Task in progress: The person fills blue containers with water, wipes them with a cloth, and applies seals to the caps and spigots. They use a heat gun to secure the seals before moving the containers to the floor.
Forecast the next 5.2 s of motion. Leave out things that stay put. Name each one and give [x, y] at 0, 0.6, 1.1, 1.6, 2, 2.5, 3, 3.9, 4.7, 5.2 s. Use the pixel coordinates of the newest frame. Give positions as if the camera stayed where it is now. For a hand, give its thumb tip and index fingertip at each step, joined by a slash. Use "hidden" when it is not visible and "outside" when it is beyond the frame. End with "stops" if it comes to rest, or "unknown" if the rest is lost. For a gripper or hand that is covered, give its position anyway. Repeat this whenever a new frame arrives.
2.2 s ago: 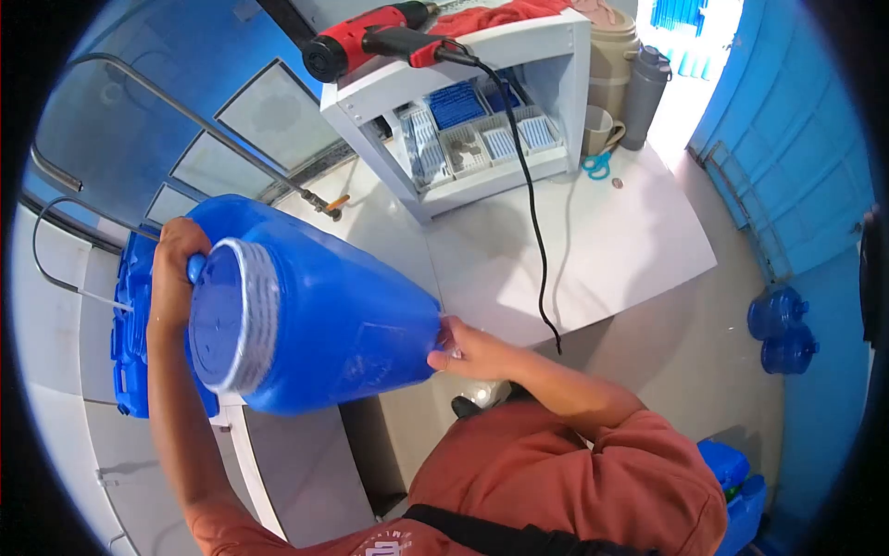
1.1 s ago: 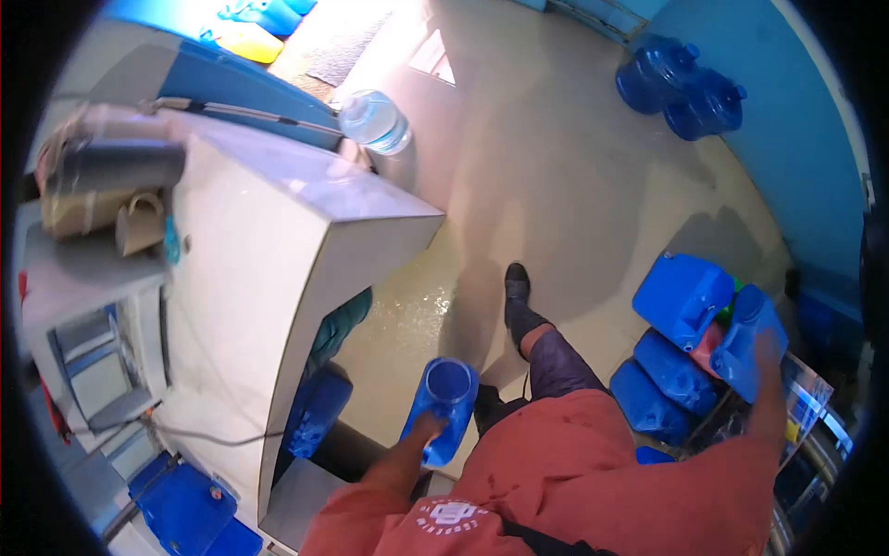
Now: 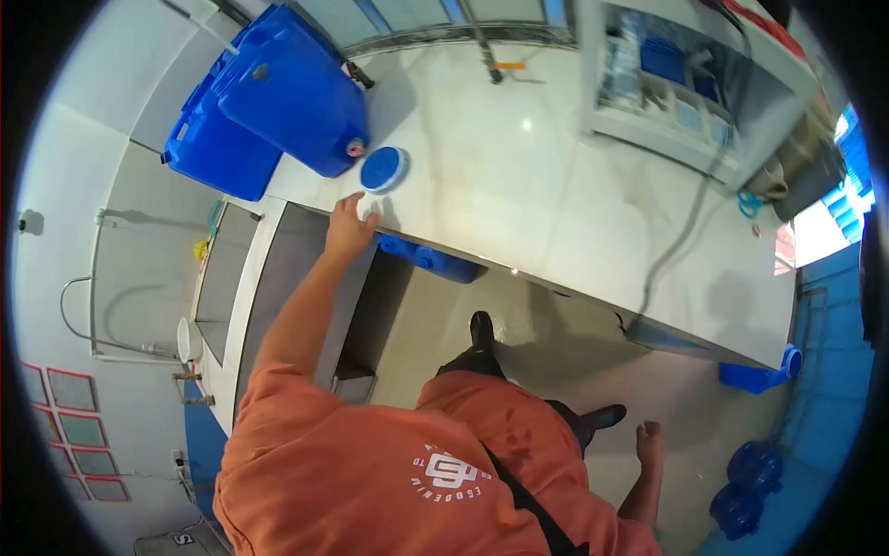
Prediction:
blue water container with uncapped small spout: [612, 547] [612, 547] [612, 547] [612, 547] [612, 547] [612, 547] [612, 547] [613, 547] [511, 545] [269, 448]
plain blue screw lid: hidden hidden hidden hidden hidden hidden hidden outside outside [315, 419]
blue lid with white rim: [382, 170] [400, 174] stops
left hand: [378, 215]/[366, 199] [240, 104]/[205, 107] [274, 101]/[218, 109] [274, 102]/[220, 108] [284, 115]/[259, 118] [438, 251]/[433, 232] [659, 475]/[674, 466] outside outside [276, 472]/[245, 461]
right hand: [639, 426]/[645, 423] [486, 265]/[493, 252] [348, 71]/[345, 61] [352, 68]/[355, 62] [422, 153]/[425, 143] [526, 504]/[529, 500] [476, 549]/[475, 545] [531, 534]/[526, 528] [509, 506]/[504, 500] [402, 345]/[397, 331]

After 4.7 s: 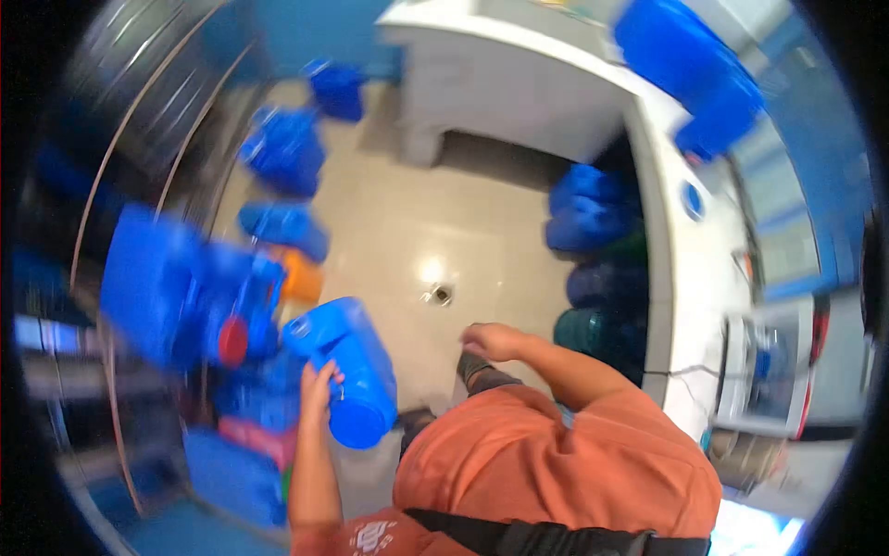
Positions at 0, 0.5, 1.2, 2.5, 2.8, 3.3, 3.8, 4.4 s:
blue water container with uncapped small spout: [344, 368] [646, 115] [774, 223] [782, 239] [766, 225] [774, 246] [747, 246] [790, 242]
plain blue screw lid: [358, 421] [673, 188] hidden [811, 207] [803, 195] [811, 240] [774, 208] [750, 289]
left hand: [336, 364]/[331, 359] [703, 158]/[705, 132] [825, 211]/[828, 212] [804, 238]/[818, 227] [820, 216]/[808, 200] [813, 213]/[818, 220] [810, 228]/[815, 223] [813, 274]/[818, 267]
right hand: [471, 347]/[467, 339] [673, 225]/[669, 218] [760, 369]/[762, 374] [765, 389]/[766, 393] [771, 387]/[773, 390] [756, 412]/[753, 416] [763, 324]/[766, 330] [756, 319]/[753, 320]

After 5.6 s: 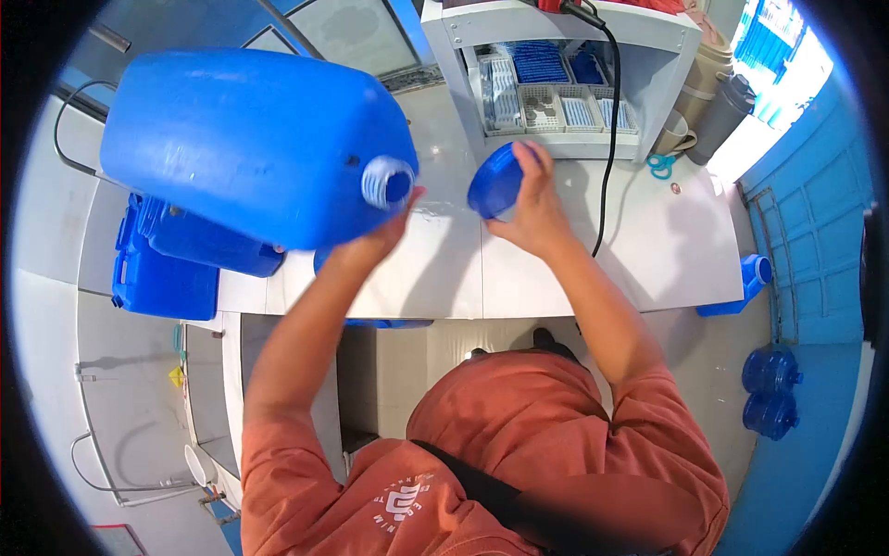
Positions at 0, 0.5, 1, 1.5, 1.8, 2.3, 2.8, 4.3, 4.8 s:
blue water container with white-sealed cap: [739, 288] [739, 288] [739, 288] [739, 288] [739, 288] [739, 288] [739, 288] [772, 232] [784, 172]
blue water container with uncapped small spout: [264, 146] [283, 136] [303, 173] [327, 159] [309, 160] [309, 160] [309, 160] hidden hidden
plain blue screw lid: [497, 181] [463, 204] [433, 138] [443, 190] [451, 235] [470, 243] [470, 243] hidden hidden
blue lid with white rim: [322, 260] [322, 260] [322, 260] [322, 260] [327, 266] [360, 295] [360, 295] hidden hidden
left hand: [416, 191]/[407, 176] [220, 77]/[228, 76] [209, 205]/[191, 179] [328, 229]/[290, 205] [354, 290]/[326, 270] [414, 368]/[390, 357] [734, 358]/[727, 339] [738, 124]/[727, 123] [716, 75]/[707, 71]
right hand: [489, 222]/[518, 146] [474, 195]/[470, 189] [420, 134]/[434, 130] [436, 208]/[439, 177] [451, 288]/[444, 251] [663, 441]/[669, 430] [737, 418]/[738, 413] [757, 255]/[755, 262] [767, 208]/[769, 217]

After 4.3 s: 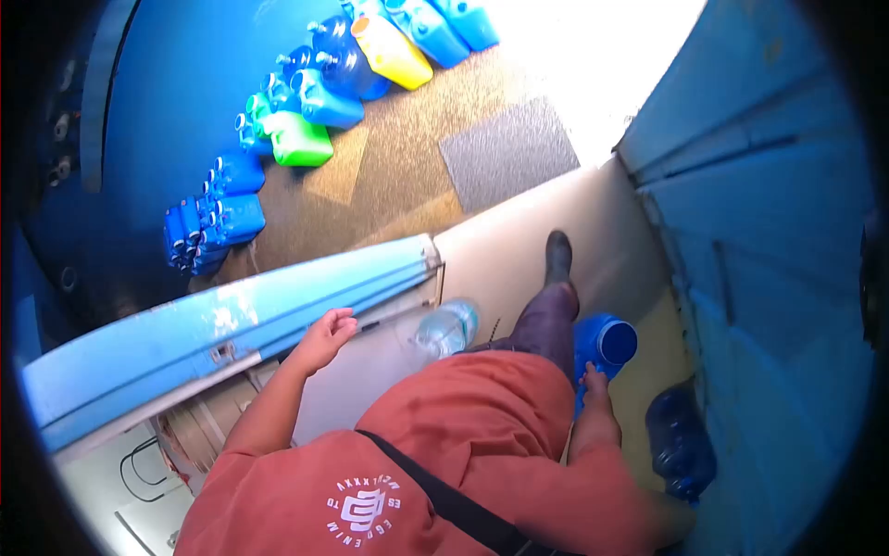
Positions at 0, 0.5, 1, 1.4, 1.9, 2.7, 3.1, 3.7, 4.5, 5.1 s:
blue water container with white-sealed cap: [597, 356] [626, 272] [568, 136] [440, 85] [336, 110] [289, 198] [280, 195] [266, 155] [266, 155] hidden
left hand: [352, 332]/[350, 319] [304, 210]/[305, 194] [288, 199]/[289, 204] [240, 205]/[238, 207] [235, 265]/[238, 267] [215, 308]/[217, 310] [193, 290]/[196, 294] [202, 261]/[206, 260] [240, 157]/[246, 148] [318, 76]/[325, 69]
right hand: [586, 364]/[582, 372] [615, 287]/[625, 295] [567, 166]/[587, 167] [439, 97]/[449, 96] [325, 117]/[332, 110] [278, 207]/[285, 206] [268, 198]/[276, 196] [230, 153]/[235, 146] [306, 221]/[310, 227] [394, 222]/[401, 224]

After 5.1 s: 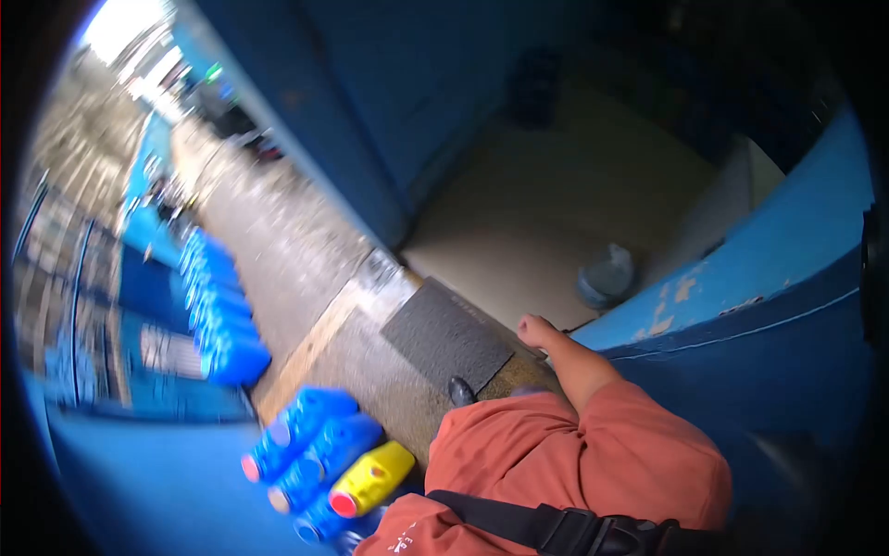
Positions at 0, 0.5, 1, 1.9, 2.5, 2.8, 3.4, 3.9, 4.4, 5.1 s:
blue water container with capped small spout: hidden [712, 133] [712, 133] [712, 133] [712, 133] [712, 133] [712, 133] [714, 130] [718, 135] [818, 104]
left hand: [400, 513]/[392, 510] [379, 205]/[378, 199] [401, 156]/[396, 157] [623, 49]/[620, 49] [653, 64]/[645, 65] [685, 82]/[679, 83] [700, 86]/[694, 89] [792, 148]/[794, 161] [807, 192]/[805, 203] [816, 240]/[813, 252]
right hand: [519, 332]/[520, 328] [564, 277]/[566, 280] [599, 224]/[601, 232] [684, 184]/[686, 193] [746, 170]/[747, 177] [757, 163]/[758, 169] [723, 119]/[723, 119] [715, 118]/[717, 125] [729, 116]/[727, 121] unknown

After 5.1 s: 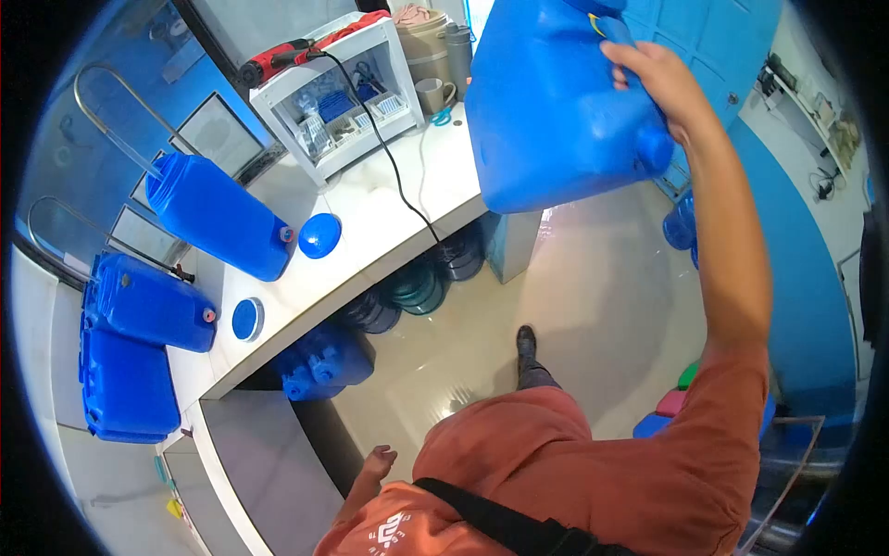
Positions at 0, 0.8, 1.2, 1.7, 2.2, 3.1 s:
blue water container with capped small spout: [563, 108] [485, 67] [483, 59] [495, 62] stops
left hand: [396, 453]/[387, 448] [350, 244]/[344, 236] [345, 126]/[344, 120] [359, 88]/[355, 79] [356, 87]/[351, 86] [446, 81]/[453, 78]
right hand: [607, 52]/[617, 69] outside/[476, 6] outside [601, 333]/[615, 329] [582, 424]/[593, 424] [469, 81]/[476, 76]

